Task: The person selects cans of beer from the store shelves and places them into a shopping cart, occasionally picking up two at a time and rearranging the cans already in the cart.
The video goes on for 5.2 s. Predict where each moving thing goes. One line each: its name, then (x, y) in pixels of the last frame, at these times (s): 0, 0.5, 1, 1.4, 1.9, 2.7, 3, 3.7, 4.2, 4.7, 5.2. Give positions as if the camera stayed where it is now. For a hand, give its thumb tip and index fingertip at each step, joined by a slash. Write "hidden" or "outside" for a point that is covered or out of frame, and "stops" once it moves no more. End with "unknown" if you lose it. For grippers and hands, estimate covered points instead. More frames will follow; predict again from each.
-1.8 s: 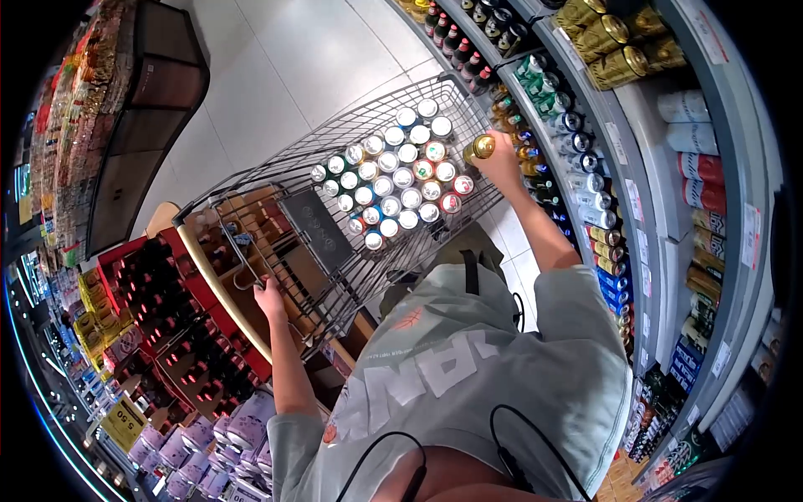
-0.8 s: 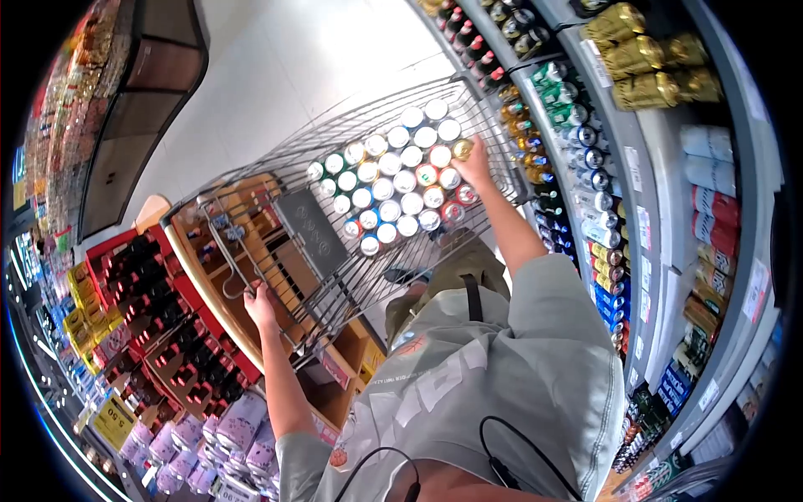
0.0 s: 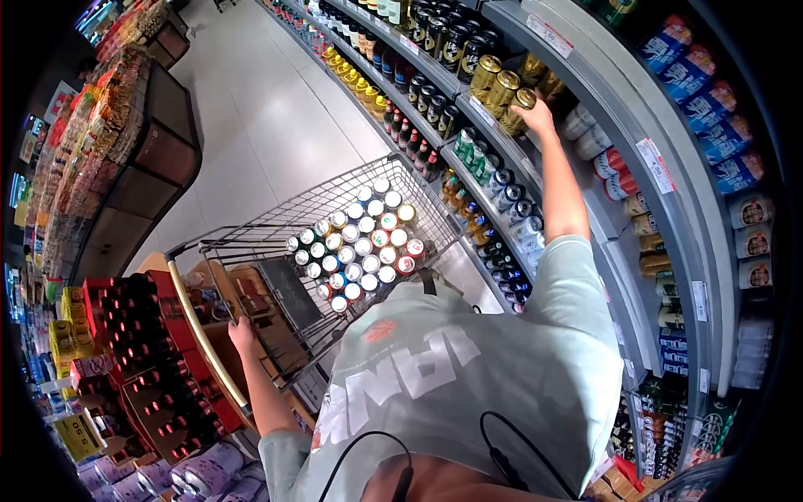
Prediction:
gold beer can: (517, 112) (519, 123) (430, 222) (419, 228) stops
gold beer can: (502, 93) (502, 93) (502, 93) (502, 93) (502, 93) (496, 92) (502, 96) (437, 226) (431, 241) (432, 244) (469, 295)
right hand: (511, 105)/(523, 90) (508, 132)/(535, 109) (426, 228)/(437, 206) (411, 231)/(424, 216) (408, 235)/(421, 218) (491, 83)/(510, 65) (496, 93)/(514, 77) (438, 232)/(439, 210) (429, 245)/(432, 228) (421, 250)/(431, 232) (430, 194)/(440, 182)

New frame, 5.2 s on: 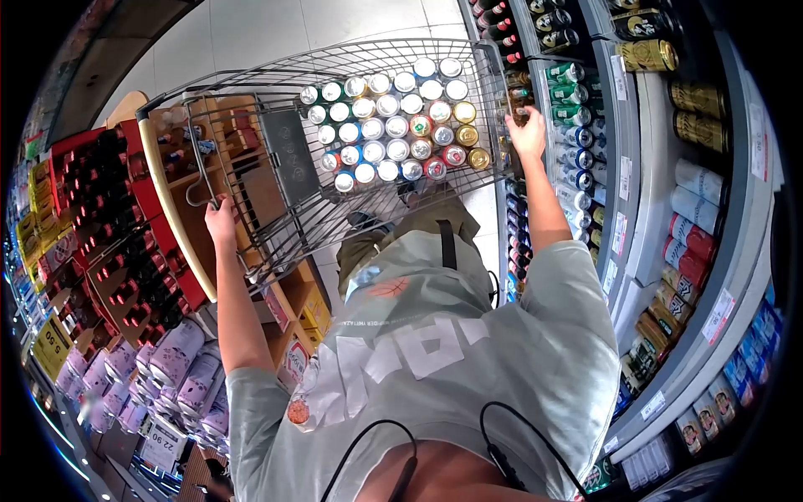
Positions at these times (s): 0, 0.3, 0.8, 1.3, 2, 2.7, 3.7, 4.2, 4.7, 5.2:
wire shopping cart: (336, 144) (337, 141) (342, 145) (345, 172) (354, 222) (367, 258) (400, 306) (415, 324) (409, 315) (383, 280)
left hand: (227, 196)/(228, 197) (230, 197)/(230, 199) (237, 208)/(233, 210) (247, 234)/(245, 239) (256, 268)/(255, 271) (272, 296)/(269, 299) (314, 336)/(312, 338) (327, 347)/(324, 348) (314, 336)/(313, 337) (291, 311)/(288, 311)
right hand: (508, 116)/(526, 109) (503, 131)/(509, 137) (508, 139)/(512, 142) (509, 167)/(512, 172) (502, 208)/(505, 209) (503, 248)/(507, 246) (509, 289)/(511, 289) (508, 307)/(511, 305) (506, 299)/(509, 295) (501, 265)/(505, 264)

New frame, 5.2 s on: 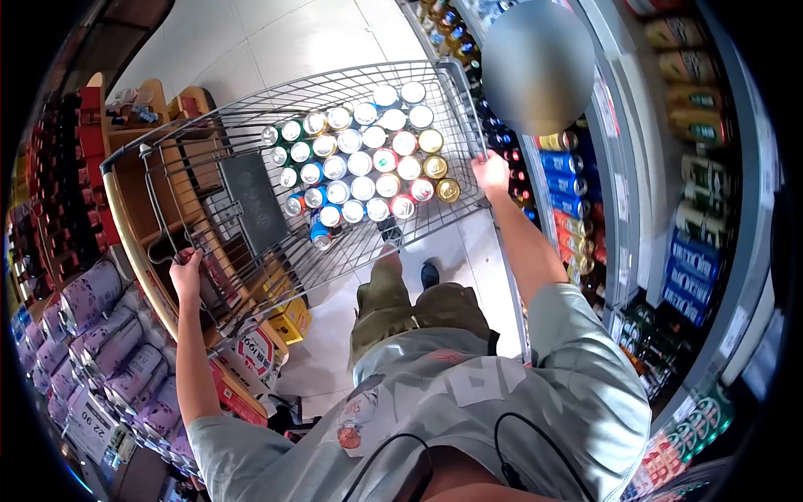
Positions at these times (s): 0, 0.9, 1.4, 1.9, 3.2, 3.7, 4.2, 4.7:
wire shopping cart: (304, 186) (282, 141) (281, 123) (282, 121) (275, 92) (281, 78) stops
gold beer can: (434, 167) (434, 167) (434, 167) (434, 167) (434, 167) (434, 167) (381, 7) (385, 24)
gold beer can: (448, 191) (448, 191) (448, 191) (377, 13) outside outside outside outside
left hand: (197, 249)/(196, 250) (170, 139)/(167, 141) (180, 98)/(177, 101) (184, 81)/(179, 86) (174, 61)/(157, 71) (298, 10)/outside (374, 19)/(388, 7) (381, 32)/(390, 29)
right hand: (477, 158)/(483, 159) (427, 49)/(433, 53) (413, 22)/(420, 26) (381, 10)/outside outside outside outside outside

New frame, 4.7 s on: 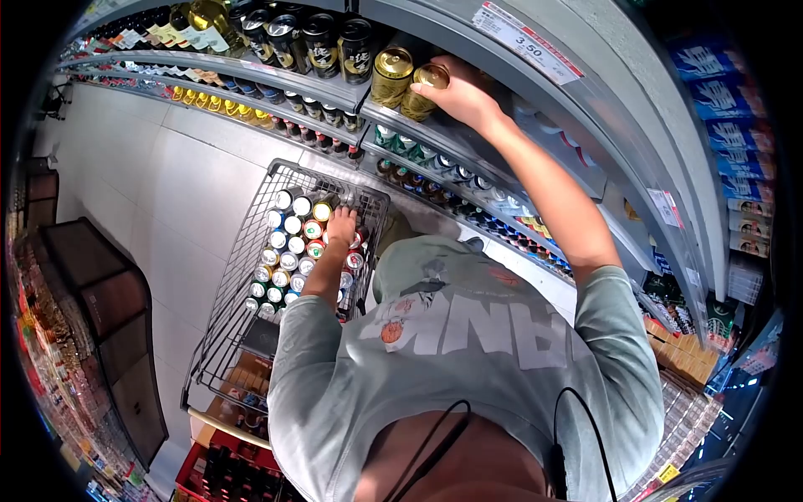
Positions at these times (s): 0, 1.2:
gold beer can: (344, 210) (362, 213)
right hand: (413, 87)/(428, 66) (533, 238)/(534, 225)

